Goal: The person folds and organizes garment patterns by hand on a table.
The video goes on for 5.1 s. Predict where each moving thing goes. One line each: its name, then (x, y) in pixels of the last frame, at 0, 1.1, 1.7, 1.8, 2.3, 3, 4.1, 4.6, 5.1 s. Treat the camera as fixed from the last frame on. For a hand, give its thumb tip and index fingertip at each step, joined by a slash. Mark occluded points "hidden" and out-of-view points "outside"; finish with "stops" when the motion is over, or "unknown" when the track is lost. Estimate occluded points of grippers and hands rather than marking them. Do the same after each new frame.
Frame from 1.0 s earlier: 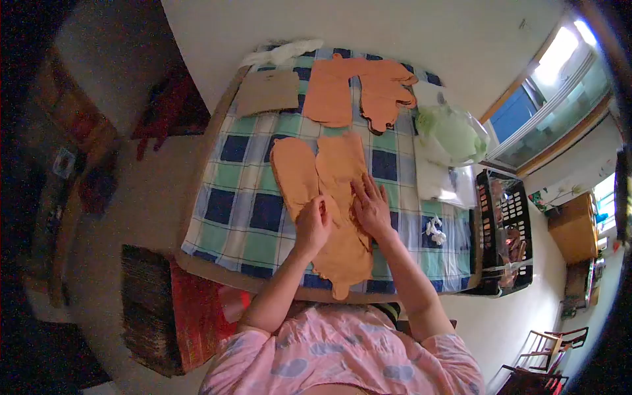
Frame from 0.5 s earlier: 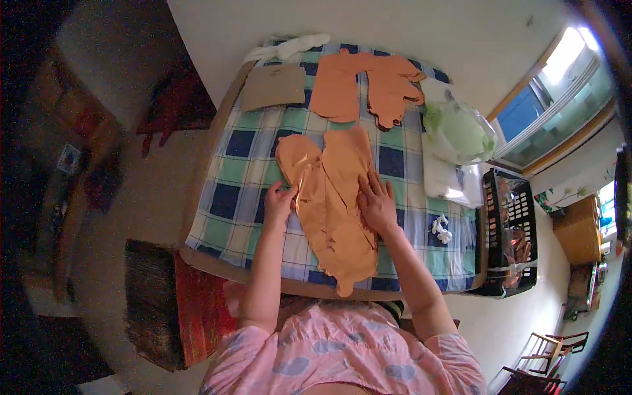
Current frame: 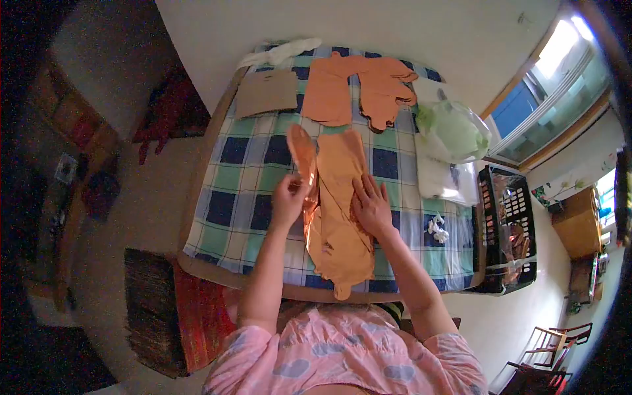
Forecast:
right hand: (355, 198)/(357, 179) (353, 188)/(354, 169) stops

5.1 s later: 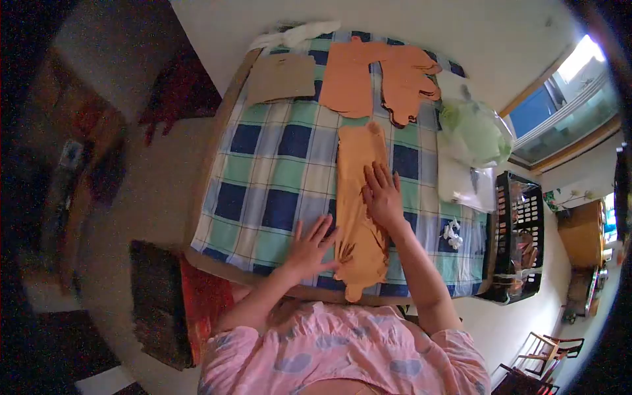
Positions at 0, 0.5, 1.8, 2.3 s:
left hand: (338, 262)/(337, 228) (268, 181)/(265, 175) (301, 97)/(296, 94) (295, 98)/(295, 96)
right hand: (366, 189)/(369, 167) (401, 187)/(403, 171) (393, 197)/(397, 183) (393, 199)/(396, 183)

